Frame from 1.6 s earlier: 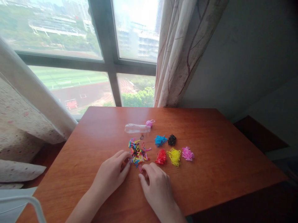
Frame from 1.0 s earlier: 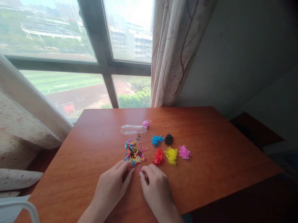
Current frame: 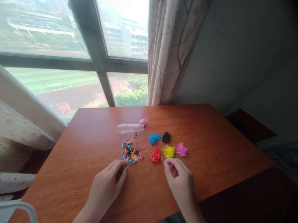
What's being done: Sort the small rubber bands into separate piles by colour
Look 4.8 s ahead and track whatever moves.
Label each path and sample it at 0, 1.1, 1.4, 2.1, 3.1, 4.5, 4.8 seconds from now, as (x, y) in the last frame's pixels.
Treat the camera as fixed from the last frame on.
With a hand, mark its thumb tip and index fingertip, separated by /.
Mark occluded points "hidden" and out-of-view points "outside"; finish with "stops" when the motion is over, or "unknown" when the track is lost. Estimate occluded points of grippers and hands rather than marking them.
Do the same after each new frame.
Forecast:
pink rubber band: (163, 160) (186, 152) hidden hidden hidden hidden hidden
blue rubber band: (130, 164) (131, 163) (131, 161) (158, 136) hidden hidden hidden
red rubber band: hidden hidden hidden hidden hidden (132, 165) (147, 161)
left hand: (125, 169)/(128, 168) (127, 166)/(129, 166) (137, 154)/(139, 155) (155, 134)/(156, 136) (122, 161)/(123, 161) (121, 166)/(122, 167) (121, 166)/(122, 168)
right hand: (167, 163)/(164, 166) (188, 153)/(186, 153) (159, 170)/(154, 171) (147, 179)/(143, 183) (146, 178)/(143, 184) (138, 168)/(135, 170) (152, 164)/(150, 169)

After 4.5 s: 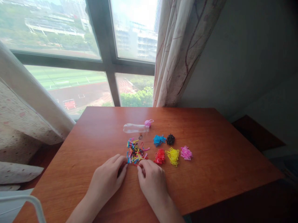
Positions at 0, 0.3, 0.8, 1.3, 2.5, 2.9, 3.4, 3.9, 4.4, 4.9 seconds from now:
red rubber band: (136, 165) (151, 162) (159, 161) hidden hidden hidden hidden hidden hidden hidden
blue rubber band: (129, 160) (129, 160) (128, 161) (128, 160) (162, 138) hidden hidden hidden hidden hidden
left hand: (125, 165)/(127, 166) (125, 164)/(126, 166) (125, 164)/(126, 166) (125, 164)/(126, 165) (161, 135)/(160, 138) (152, 139)/(154, 139) (130, 161)/(132, 162) (129, 163)/(131, 163) (128, 163)/(130, 163) (133, 166)/(136, 165)
right hand: (142, 168)/(139, 170) (156, 165)/(153, 169) (164, 164)/(161, 164) (149, 174)/(146, 178) (148, 177)/(146, 182) (148, 177)/(145, 182) (146, 172)/(144, 176) (150, 164)/(148, 162) (152, 157)/(148, 158) (149, 163)/(146, 164)

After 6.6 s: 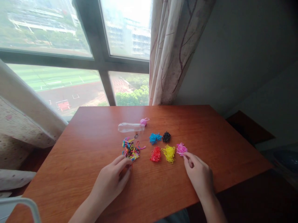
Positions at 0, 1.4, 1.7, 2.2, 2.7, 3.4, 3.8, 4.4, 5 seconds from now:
left hand: (127, 167)/(132, 168) (131, 166)/(133, 168) (125, 161)/(126, 162) (125, 164)/(126, 163) (123, 163)/(127, 159) (123, 162)/(126, 163) stops
right hand: (186, 156)/(184, 156) (161, 160)/(158, 160) (157, 163)/(153, 163) (141, 173)/(136, 174) stops

